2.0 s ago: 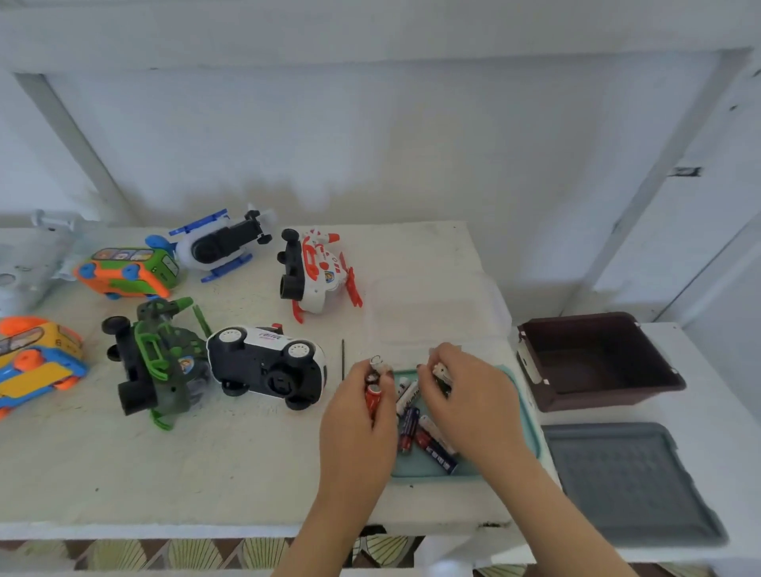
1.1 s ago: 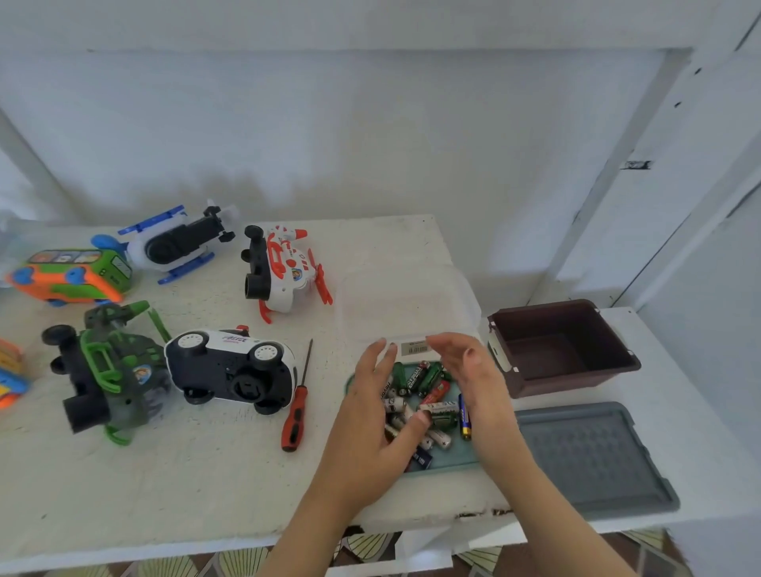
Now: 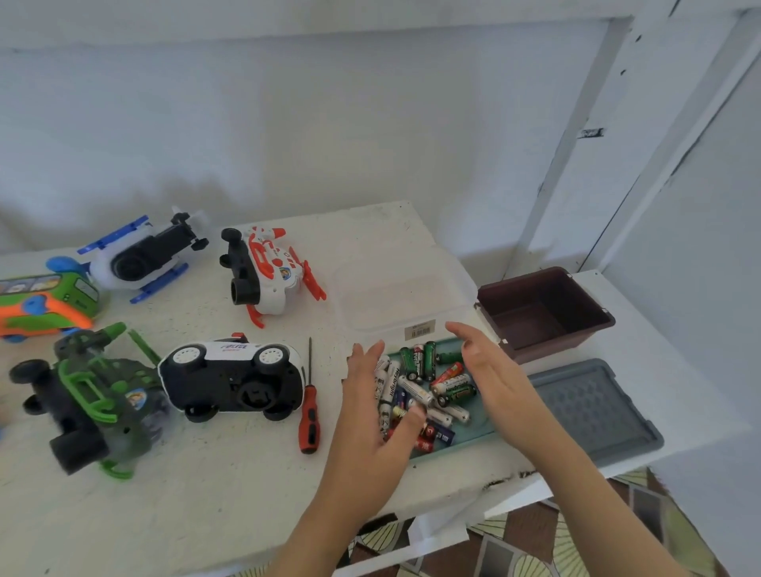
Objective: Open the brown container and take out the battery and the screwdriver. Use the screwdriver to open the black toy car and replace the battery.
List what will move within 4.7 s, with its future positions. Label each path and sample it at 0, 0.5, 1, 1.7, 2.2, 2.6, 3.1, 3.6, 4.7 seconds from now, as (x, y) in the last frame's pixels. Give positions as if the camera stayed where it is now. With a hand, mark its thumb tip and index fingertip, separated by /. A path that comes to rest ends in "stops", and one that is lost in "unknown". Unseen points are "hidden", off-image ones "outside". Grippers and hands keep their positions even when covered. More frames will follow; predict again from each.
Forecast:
red-handled screwdriver: (309, 407) (309, 407) (314, 394) (342, 321) (324, 254) (230, 288) (254, 251) (278, 301) (255, 367)
black and white toy car: (232, 378) (232, 378) (232, 378) (237, 379) (267, 357) (274, 408) (275, 407) (278, 383) (278, 370)
left hand: (415, 403)/(388, 339) (356, 396)/(364, 381) (316, 424)/(323, 423) (210, 396)/(196, 347) (210, 380)/(193, 365) (267, 481)/(176, 338) (269, 453)/(198, 356) (280, 456)/(207, 342) (288, 439)/(200, 328)
right hand: (467, 342)/(441, 320) (460, 351)/(445, 338) (455, 349)/(442, 343) (312, 349)/(308, 353) (277, 297)/(306, 292) (212, 365)/(246, 321) (222, 264)/(269, 291) (277, 290)/(301, 275) (268, 355)/(263, 335)

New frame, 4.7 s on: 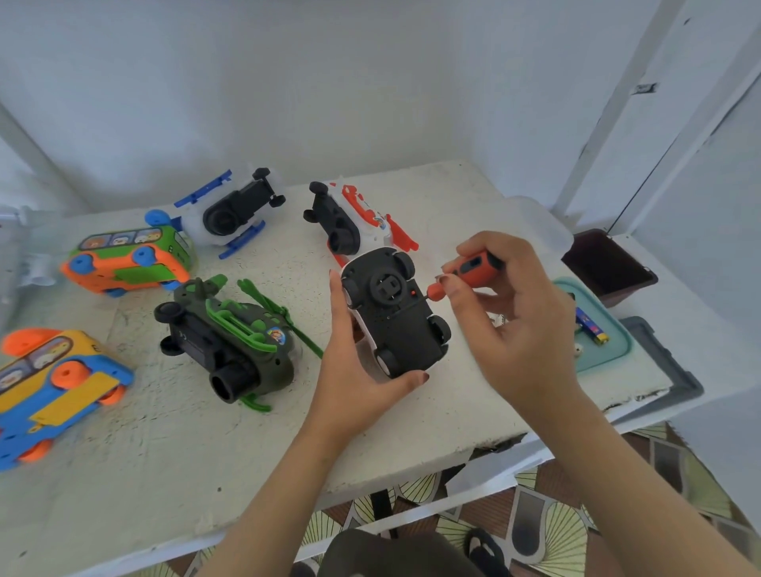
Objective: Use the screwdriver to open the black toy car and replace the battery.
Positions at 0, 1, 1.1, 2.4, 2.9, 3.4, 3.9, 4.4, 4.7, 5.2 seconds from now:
red-handled screwdriver: (449, 283) (433, 278) (433, 277) (425, 267) (422, 267) (422, 263) (432, 265) (426, 262) (425, 256) (417, 256)
right hand: (451, 276)/(464, 251) (451, 254)/(438, 238) (456, 251)/(438, 235) (427, 234)/(439, 207) (427, 238)/(438, 195) (444, 244)/(419, 230) (453, 225)/(463, 200) (441, 215)/(435, 199) (454, 222)/(431, 204) (443, 217)/(415, 198)

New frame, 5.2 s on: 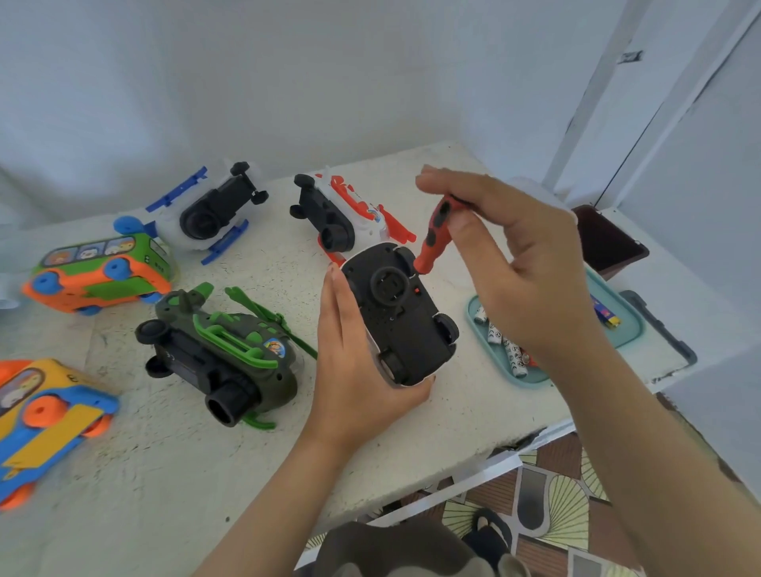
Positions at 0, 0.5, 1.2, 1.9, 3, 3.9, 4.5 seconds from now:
red-handled screwdriver: (428, 255) (425, 257) (422, 268) (425, 265) (430, 275) (433, 278) (462, 284)
right hand: (456, 209)/(422, 190) (453, 208)/(421, 188) (426, 222)/(416, 201) (431, 216)/(426, 183) (425, 233)/(431, 199) (433, 256)/(442, 205) (480, 257)/(492, 237)

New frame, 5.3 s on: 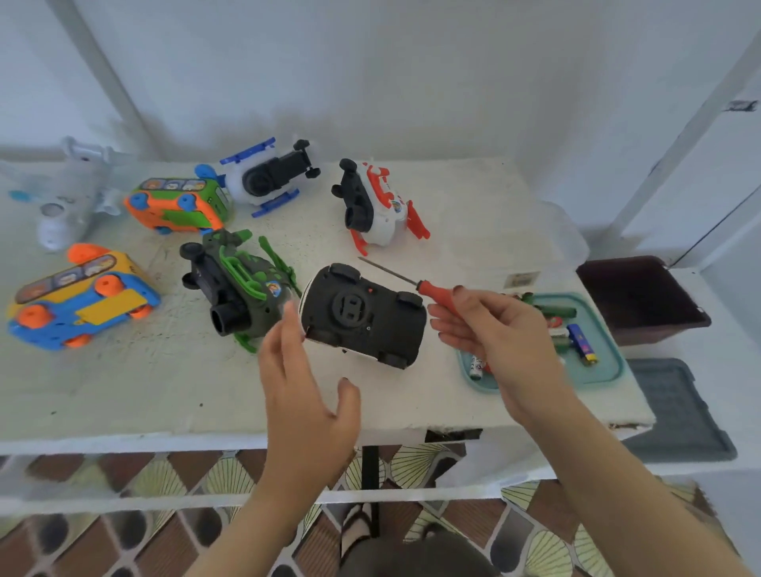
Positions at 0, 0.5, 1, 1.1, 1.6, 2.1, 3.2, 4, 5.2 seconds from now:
red-handled screwdriver: (430, 290) (447, 307) (451, 305) (452, 308) (444, 322) (432, 320) (419, 332) (404, 335) (404, 341)
black and white toy car: (363, 315) (365, 313) (356, 320) (348, 321) (349, 314) (357, 308) (348, 291) (339, 296) (338, 298)
left hand: (349, 374)/(293, 302) (350, 351)/(322, 270) (366, 358)/(309, 289) (369, 357)/(302, 286) (367, 340)/(311, 274) (374, 339)/(326, 279) (365, 325)/(314, 273) (359, 326)/(302, 284) (363, 327)/(301, 288)
right hand: (455, 287)/(438, 292) (476, 298)/(450, 315) (466, 299)/(457, 307) (462, 305)/(461, 311) (447, 315)/(454, 324) (435, 314)/(442, 324) (422, 333)/(430, 341) (396, 339)/(407, 334) (398, 334)/(398, 375)

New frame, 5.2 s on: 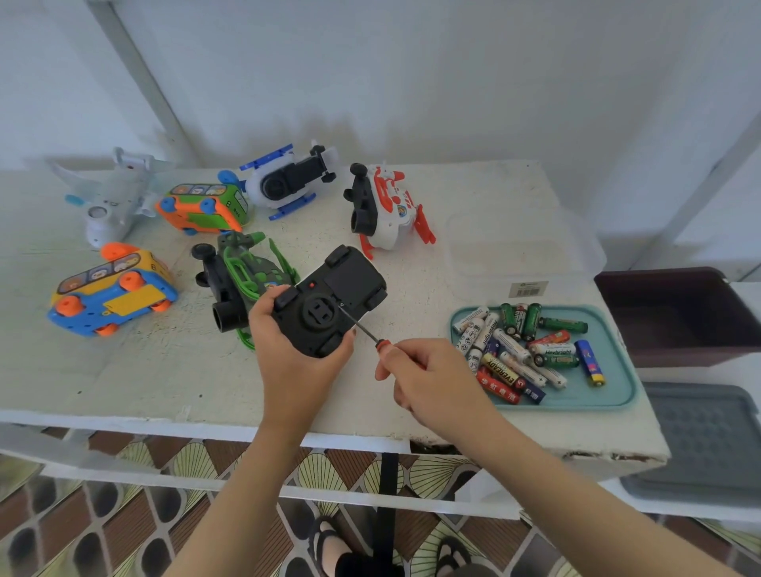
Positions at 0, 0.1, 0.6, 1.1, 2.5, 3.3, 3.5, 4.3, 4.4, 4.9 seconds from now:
red-handled screwdriver: (384, 347) (382, 343) (365, 349) (378, 356) (416, 335) (409, 335) (405, 336) (403, 348) (404, 348) (395, 342)
black and white toy car: (329, 301) (331, 301) (328, 300) (333, 298) (344, 311) stops
left hand: (354, 330)/(292, 290) (354, 333)/(293, 291) (346, 331)/(289, 291) (352, 327)/(296, 288) (351, 349)/(324, 288) (358, 372)/(315, 285) (360, 373)/(316, 280) (359, 365)/(318, 286) (355, 369)/(317, 283) (348, 365)/(317, 280)
right hand: (379, 340)/(375, 381) (380, 337)/(376, 377) (360, 347)/(369, 388) (370, 359)/(372, 395) (419, 326)/(415, 354) (410, 329)/(397, 337) (405, 331)/(392, 337) (407, 347)/(389, 348) (409, 346)/(393, 355) (401, 340)/(386, 349)

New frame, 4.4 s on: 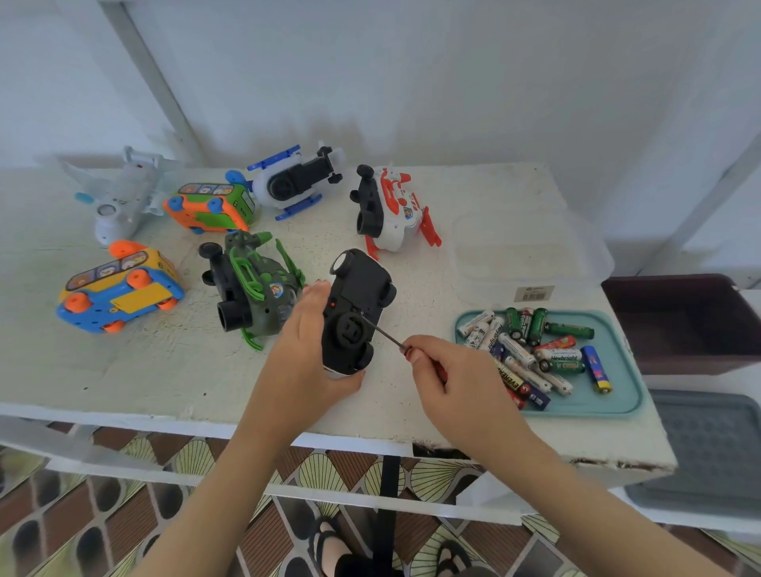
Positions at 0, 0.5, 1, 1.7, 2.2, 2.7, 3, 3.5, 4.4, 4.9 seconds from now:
red-handled screwdriver: (408, 351) (399, 345) (393, 344) (392, 353) (402, 352) (413, 279) (411, 264) (391, 277) (379, 283) (381, 283)
black and white toy car: (354, 312) (351, 310) (346, 306) (351, 304) (341, 299) (339, 318) stops
left hand: (359, 371)/(323, 284) (352, 367)/(322, 281) (348, 364)/(321, 277) (356, 361)/(324, 276) (352, 360)/(318, 273) (364, 379)/(310, 294) (366, 381)/(321, 299) stops
right hand: (413, 349)/(397, 358) (405, 343)/(390, 351) (404, 333)/(378, 344) (400, 349)/(378, 354) (407, 343)/(385, 349) (415, 289)/(433, 276) (428, 246)/(435, 222) (405, 260)/(399, 232) (386, 272)/(370, 231) (404, 253)/(395, 237)

